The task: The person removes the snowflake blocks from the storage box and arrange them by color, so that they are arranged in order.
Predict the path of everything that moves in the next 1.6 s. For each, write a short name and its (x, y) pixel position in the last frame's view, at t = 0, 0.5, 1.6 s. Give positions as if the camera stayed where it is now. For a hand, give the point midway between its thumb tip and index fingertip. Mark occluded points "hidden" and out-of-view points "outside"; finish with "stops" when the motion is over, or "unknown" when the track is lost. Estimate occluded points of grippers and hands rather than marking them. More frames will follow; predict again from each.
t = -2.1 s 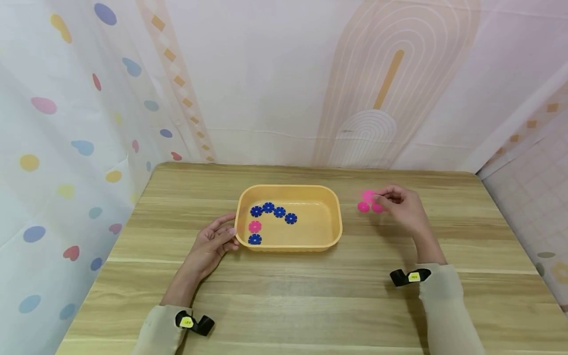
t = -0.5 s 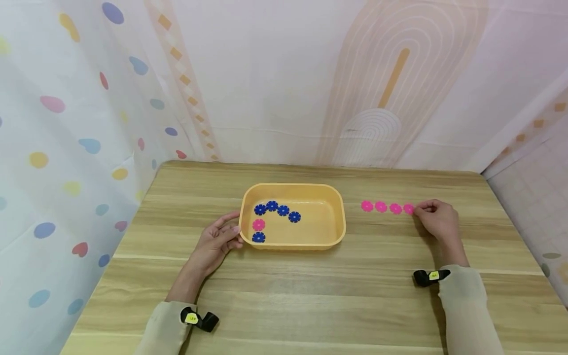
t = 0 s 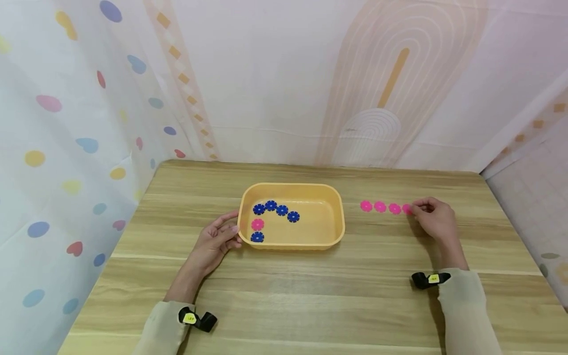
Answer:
right hand: (397, 205) (377, 200) (316, 191)

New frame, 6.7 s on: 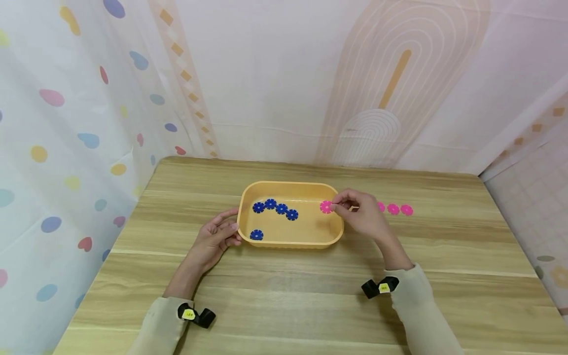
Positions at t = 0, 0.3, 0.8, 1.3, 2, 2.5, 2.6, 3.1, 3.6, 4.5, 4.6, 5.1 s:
pink snowflake block: hidden (336, 206) (355, 205) (377, 204) (401, 205) (415, 208) (417, 208) (421, 211) stops

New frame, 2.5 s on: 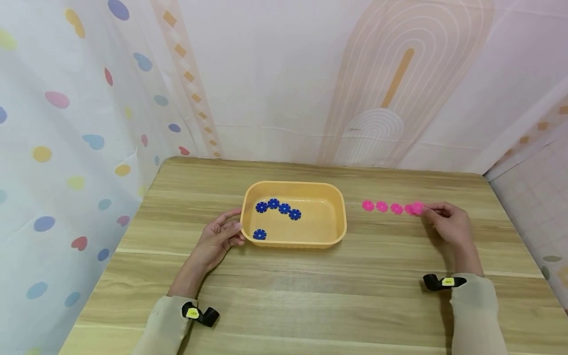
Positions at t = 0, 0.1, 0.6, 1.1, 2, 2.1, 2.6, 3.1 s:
right hand: (408, 207) (411, 207) (416, 210) (416, 210) (386, 201) (382, 200) (360, 198) (335, 195)

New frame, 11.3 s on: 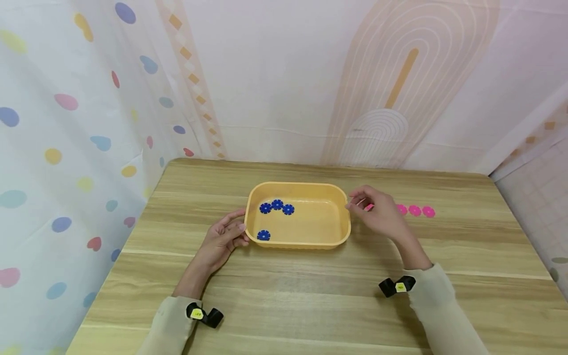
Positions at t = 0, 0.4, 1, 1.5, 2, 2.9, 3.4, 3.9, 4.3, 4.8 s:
blue snowflake block: (264, 236) (264, 236) (264, 236) (264, 236) (264, 236) (264, 236) (265, 235) (265, 234) (270, 232) (281, 228)

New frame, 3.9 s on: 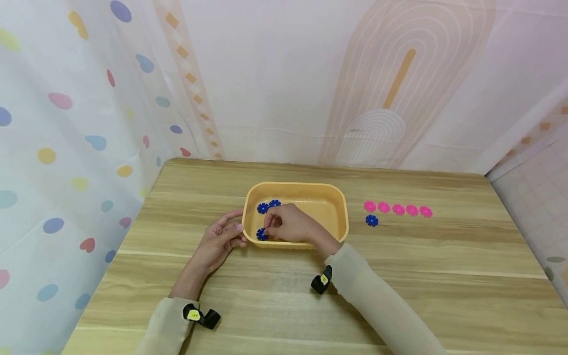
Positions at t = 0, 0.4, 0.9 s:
blue snowflake block: (263, 235) (268, 232) (279, 228)
right hand: (253, 230) (258, 229) (268, 226)

